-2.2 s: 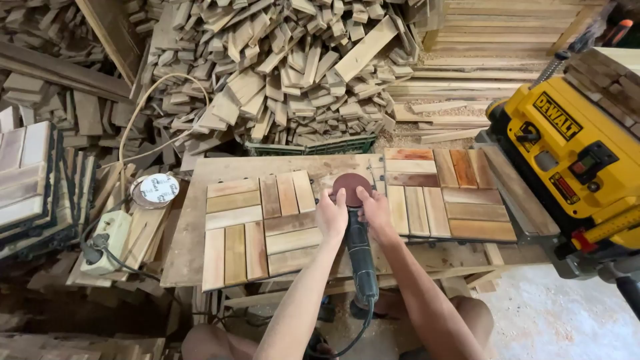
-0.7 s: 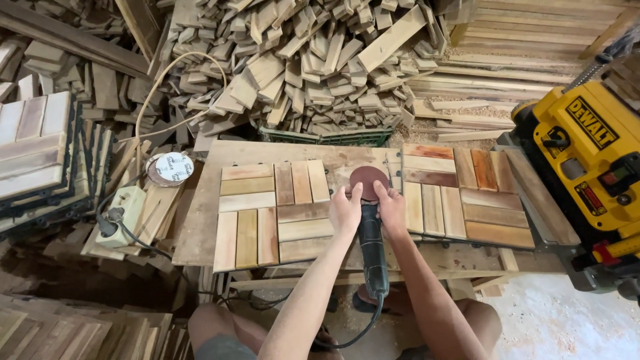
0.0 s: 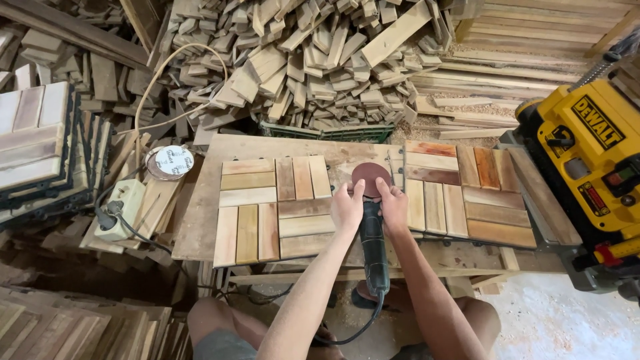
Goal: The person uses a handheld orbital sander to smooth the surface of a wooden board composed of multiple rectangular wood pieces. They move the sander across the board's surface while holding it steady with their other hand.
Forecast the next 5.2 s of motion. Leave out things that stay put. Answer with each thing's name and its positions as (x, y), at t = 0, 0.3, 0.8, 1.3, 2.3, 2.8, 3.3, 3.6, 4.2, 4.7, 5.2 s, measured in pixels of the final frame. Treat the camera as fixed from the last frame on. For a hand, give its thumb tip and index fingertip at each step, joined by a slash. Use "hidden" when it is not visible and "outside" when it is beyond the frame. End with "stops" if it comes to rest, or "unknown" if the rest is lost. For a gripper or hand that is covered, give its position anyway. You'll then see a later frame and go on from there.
left hand: (362, 181)/(359, 192) (362, 181)/(358, 191) (362, 181)/(359, 192) (362, 181)/(358, 192) (362, 181)/(358, 192) (362, 181)/(358, 191) (363, 181)/(358, 192) (362, 181)/(358, 192) (363, 180)/(358, 190) (362, 180)/(353, 178) (358, 179)/(353, 174)

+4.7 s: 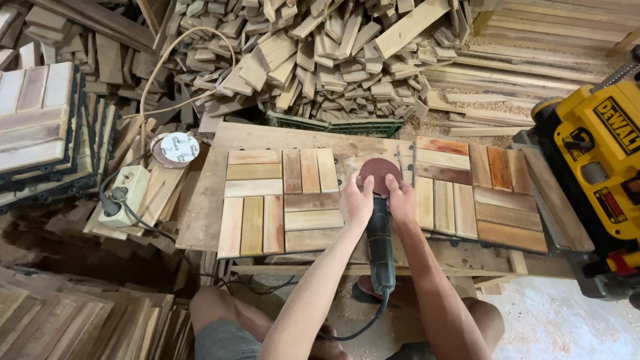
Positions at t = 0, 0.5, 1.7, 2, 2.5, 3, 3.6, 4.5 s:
dark handheld sander with green pad: (379, 226) (379, 228) (371, 230) (367, 271) (376, 282) (411, 287) (456, 279) (398, 270)
left hand: (371, 177)/(361, 174) (367, 175)/(362, 169) (382, 296)/(365, 260) (371, 329)/(358, 308) outside/(388, 313) (339, 248)/(329, 222) (294, 208)/(276, 179) (404, 345)/(406, 331)
right hand: (390, 175)/(387, 191) (398, 172)/(392, 182) (373, 257)/(382, 234) (375, 291)/(369, 283) (399, 287)/(371, 278) (430, 304)/(409, 269) (474, 300)/(458, 271) (386, 279)/(416, 241)

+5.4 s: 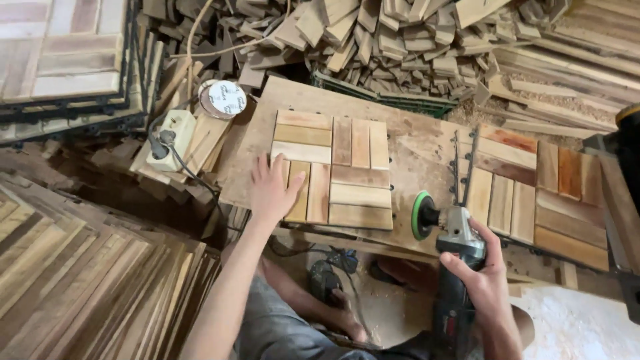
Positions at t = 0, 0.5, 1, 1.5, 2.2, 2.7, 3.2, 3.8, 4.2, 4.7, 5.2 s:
dark handheld sander with green pad: (457, 255) (421, 222) (407, 218) (433, 218) (409, 215) (430, 213) (407, 209) (429, 205) (397, 200) (410, 204) (428, 204)
square wooden slat deck tile: (331, 165) (355, 160) (354, 160) (353, 162) (353, 162) (353, 162) (352, 160) (347, 156) stops
left hand: (303, 173)/(281, 155) (340, 158)/(319, 137) (332, 138)/(313, 119) (332, 144)/(313, 125) (334, 144)/(314, 125) (333, 144)/(314, 124) (334, 143)/(314, 123) (331, 135)/(313, 116) stops
right hand: (444, 256)/(469, 222) (402, 234)/(411, 197) (388, 230)/(393, 193) (415, 228)/(428, 192) (384, 225)/(399, 190) (409, 220)/(425, 187) (385, 220)/(401, 187) (404, 210)/(424, 182) (379, 211)/(390, 181) (391, 214)/(406, 182) (410, 208)/(428, 179)

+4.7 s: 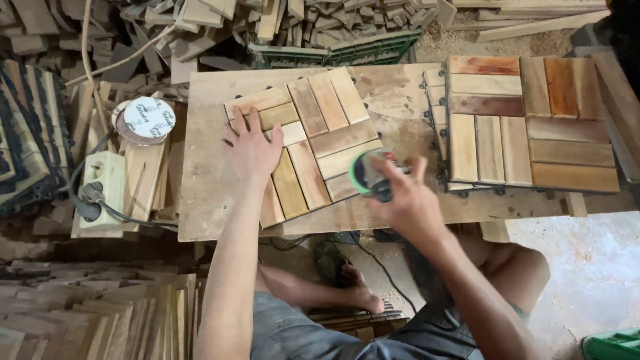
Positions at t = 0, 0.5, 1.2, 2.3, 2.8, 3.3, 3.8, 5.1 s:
dark handheld sander with green pad: (385, 190) (406, 183) (397, 182) (396, 188) (397, 188) (353, 198) (395, 189) (394, 191)
right hand: (367, 207)/(375, 166) (387, 193)/(399, 153) (376, 194)/(387, 153) (382, 201)/(387, 160) (379, 203)/(388, 164) (344, 218)/(338, 173) (379, 203)/(387, 162) (381, 204)/(388, 162)

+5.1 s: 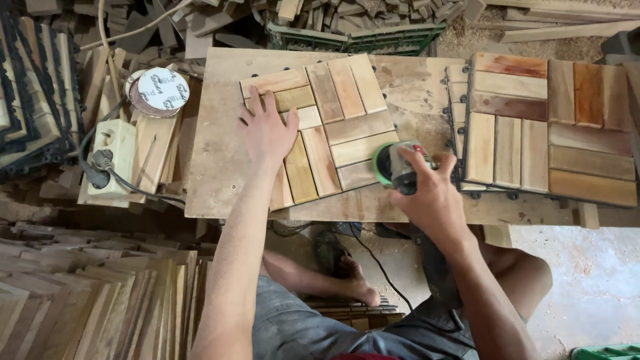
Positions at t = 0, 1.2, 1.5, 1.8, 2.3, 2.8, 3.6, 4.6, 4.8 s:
dark handheld sander with green pad: (408, 184) (401, 181) (378, 185) (368, 188) (408, 179) (392, 184) (415, 179) (409, 178) (408, 179)
right hand: (392, 196)/(404, 154) (383, 196)/(395, 151) (364, 202)/(375, 158) (354, 205)/(360, 162) (393, 191)/(405, 149) (376, 198)/(387, 158) (395, 189)/(410, 147) (393, 192)/(404, 148) (392, 193)/(404, 149)

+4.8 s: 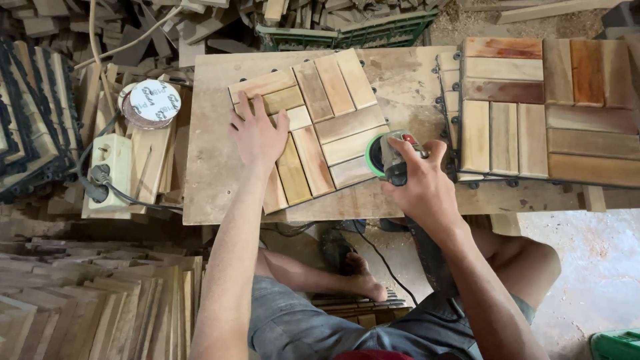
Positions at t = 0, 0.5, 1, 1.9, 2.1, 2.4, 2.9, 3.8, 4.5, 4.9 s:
dark handheld sander with green pad: (398, 174) (398, 176) (369, 184) (373, 183) (380, 179) (392, 174) (384, 176) (408, 174) (420, 175) (396, 181)
right hand: (383, 189)/(392, 144) (380, 190)/(390, 145) (354, 204)/(361, 157) (359, 202)/(363, 154) (364, 199)/(372, 152) (375, 190)/(385, 145) (366, 194)/(375, 147) (390, 189)/(399, 144) (403, 185)/(414, 142) (384, 197)/(389, 152)

